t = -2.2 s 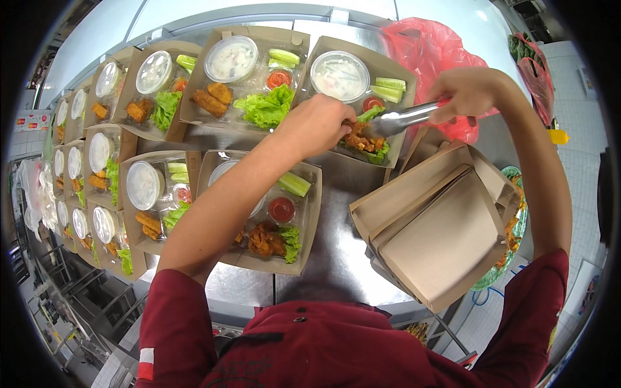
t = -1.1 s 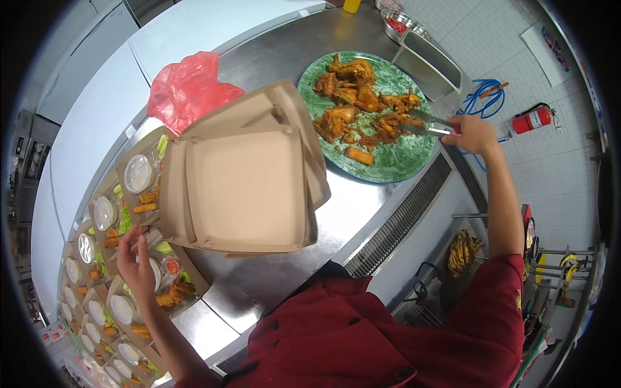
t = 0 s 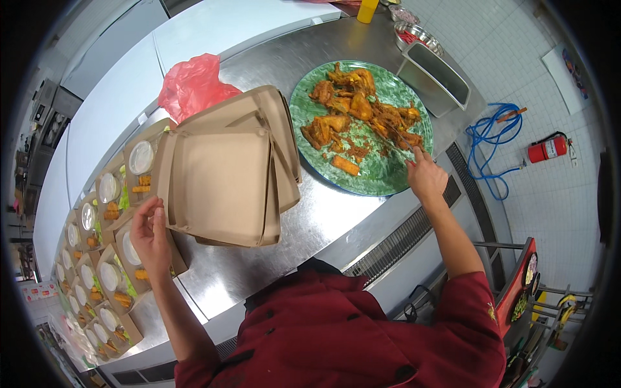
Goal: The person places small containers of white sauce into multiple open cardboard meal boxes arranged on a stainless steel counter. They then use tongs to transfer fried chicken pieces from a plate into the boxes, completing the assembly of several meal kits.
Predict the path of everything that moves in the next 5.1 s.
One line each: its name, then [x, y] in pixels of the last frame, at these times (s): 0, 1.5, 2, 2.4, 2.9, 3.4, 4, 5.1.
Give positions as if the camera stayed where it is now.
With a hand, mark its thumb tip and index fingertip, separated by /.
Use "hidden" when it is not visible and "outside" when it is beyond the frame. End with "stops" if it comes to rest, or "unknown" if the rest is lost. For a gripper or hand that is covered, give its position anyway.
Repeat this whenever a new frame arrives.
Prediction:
metal tongs with red handle: [400, 148] [137, 153] [135, 172] [131, 167] [121, 159] [410, 122] [429, 147] [431, 150]
fried chicken piece: [387, 126] [115, 191] [124, 208] [120, 204] stops
large fried chicken thigh: [410, 141] [410, 141] [410, 141] [410, 141] [410, 141] [410, 141] [404, 140] [375, 136]
left hand: [158, 211]/[155, 199] [111, 238]/[107, 232] [123, 210]/[120, 200] [126, 203]/[126, 199] [118, 202]/[117, 197] [109, 269]/[106, 260] [148, 240]/[144, 227] [181, 224]/[177, 209]
right hand: [407, 164]/[418, 148] [138, 152]/[155, 147] [132, 170]/[144, 167] [129, 163]/[138, 151] [123, 162]/[128, 145] [422, 146]/[432, 128] [440, 163]/[441, 145] [440, 161]/[444, 153]

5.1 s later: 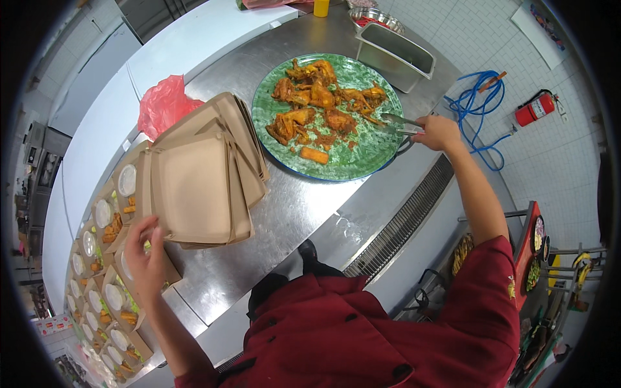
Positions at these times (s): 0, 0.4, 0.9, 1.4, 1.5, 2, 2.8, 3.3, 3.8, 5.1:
metal tongs with red handle: [404, 126] [400, 141] [398, 161] [355, 120] [289, 133] [130, 312] [129, 331] [127, 338] [126, 343] [122, 352]
large fried chicken thigh: [340, 121] [340, 121] [339, 131] [266, 129] [216, 162] [131, 334] [141, 346] [142, 352] [141, 354] [150, 341]
left hand: [161, 229]/[156, 217] [313, 123]/[313, 114] [335, 131]/[334, 120] [257, 136]/[254, 130] [207, 170]/[209, 162] [131, 343]/[132, 335] [138, 347]/[142, 352] [139, 354]/[144, 358] [144, 359]/[140, 357] [144, 352]/[140, 341]
right hand: [415, 136]/[418, 127] [408, 154]/[412, 148] [409, 175]/[410, 170] [380, 140]/[375, 123] [320, 149]/[316, 128] [136, 318]/[129, 300] [127, 328]/[128, 321] [122, 330]/[120, 322] [117, 334]/[117, 327] [122, 356]/[118, 345]

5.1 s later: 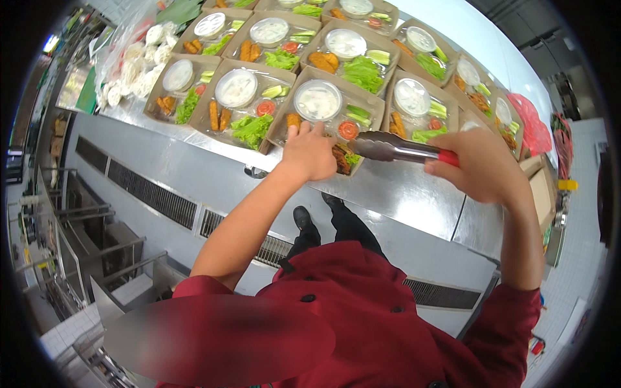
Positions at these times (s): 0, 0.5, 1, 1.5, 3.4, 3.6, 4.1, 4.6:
metal tongs with red handle: [406, 151] [466, 254] [521, 283] [531, 231] [434, 91] [436, 89] [385, 88] [398, 91]
fried chicken wing: hidden hidden [537, 227] [537, 227] [395, 56] [398, 55] [364, 75] [367, 83]
left hand: [325, 157]/[331, 142] [355, 180]/[361, 162] [482, 269]/[491, 262] [491, 259]/[497, 254] [353, 85]/[352, 81] [352, 90]/[349, 88] [341, 74]/[346, 69] [345, 95]/[345, 88]
right hand: [436, 170]/[440, 153] [468, 278]/[470, 261] [515, 293]/[520, 291] [527, 239]/[527, 241] [440, 103]/[444, 88] [442, 101]/[445, 85] [409, 106]/[403, 87] [414, 104]/[414, 93]

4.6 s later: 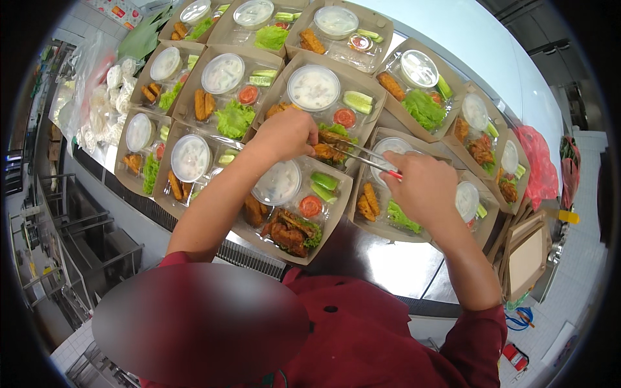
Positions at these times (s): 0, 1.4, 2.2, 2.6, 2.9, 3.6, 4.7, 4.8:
metal tongs with red handle: [369, 158] [525, 276] [545, 297] [564, 227] [315, 183] [232, 205] [223, 194] [218, 184]
golden fried chicken leg: [525, 262] [525, 262] [551, 226] [568, 194] [260, 164] [195, 217] [192, 212] [205, 208]
left hand: [309, 153]/[310, 142] [497, 264]/[506, 248] [481, 262]/[489, 251] [295, 235]/[285, 220] [196, 224]/[180, 210] [190, 210]/[182, 200] [187, 200]/[183, 190] [187, 200]/[184, 190]
right hand: [387, 179]/[390, 159] [521, 283]/[524, 281] [540, 307]/[541, 306] [559, 247]/[560, 236] [335, 206]/[336, 186] [227, 207]/[254, 218] [233, 199]/[265, 191] [230, 191]/[256, 178]

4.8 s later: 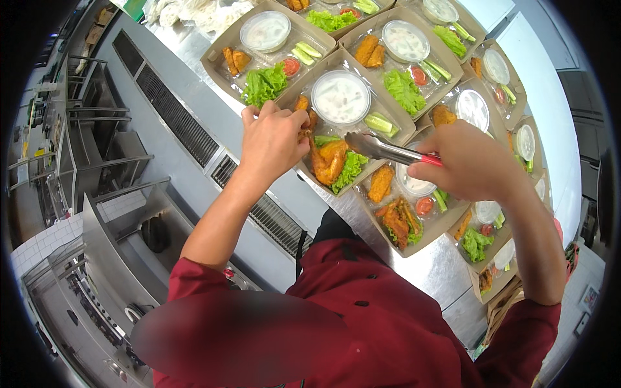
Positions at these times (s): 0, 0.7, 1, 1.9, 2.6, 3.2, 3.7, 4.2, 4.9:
metal tongs with red handle: [394, 153] [526, 239] [517, 341] [485, 354] [544, 298] [543, 232] [537, 209] [518, 230] [525, 197]
fried chicken drumstick: hidden hidden hidden hidden [560, 242] [532, 173] [551, 162] [524, 171] [504, 176]
left hand: [299, 139]/[301, 126] [259, 113]/[244, 87] [422, 158]/[426, 126] [515, 308]/[530, 310] [474, 258]/[483, 252] [525, 153]/[528, 145] [541, 190]/[534, 172] [515, 156]/[514, 148] [496, 158]/[500, 153]
right hand: [418, 172]/[439, 172] [522, 274]/[533, 245] [506, 348]/[509, 345] [481, 358]/[481, 359] [538, 314]/[533, 308] [543, 239]/[537, 247] [535, 217]/[526, 215] [517, 250]/[512, 243] [529, 214]/[529, 214]

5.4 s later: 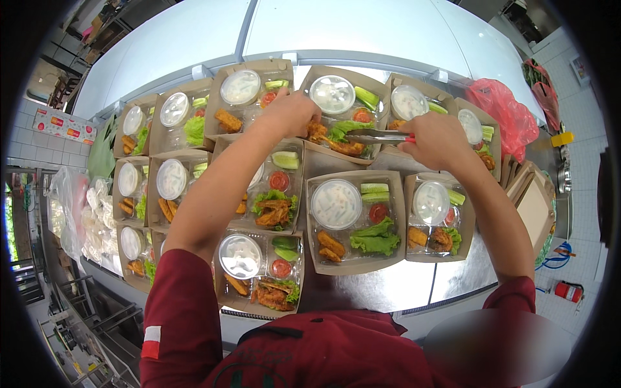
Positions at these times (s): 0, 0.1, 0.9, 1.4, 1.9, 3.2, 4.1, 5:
metal tongs with red handle: [380, 137] [378, 141] [464, 160] [550, 263] [545, 229] [547, 223] [538, 226] [559, 150]
fried chicken drumstick: [343, 146] [345, 147] [358, 143] stops
dark fried chicken piece: hidden hidden hidden [548, 220] [548, 220] [547, 217] [543, 207] [537, 107]
left hand: [302, 133]/[313, 121] [302, 131]/[311, 120] [303, 124]/[306, 102] [275, 169]/[259, 140] [419, 222]/[422, 201] [421, 224]/[421, 209] [390, 244]/[392, 231] [270, 276]/[257, 269]
right hand: [404, 145]/[406, 136] [400, 151]/[403, 142] [473, 190]/[479, 164] [545, 275]/[548, 277] [544, 238]/[544, 242] [544, 228]/[543, 235] [538, 223]/[537, 229] [561, 180]/[557, 175]

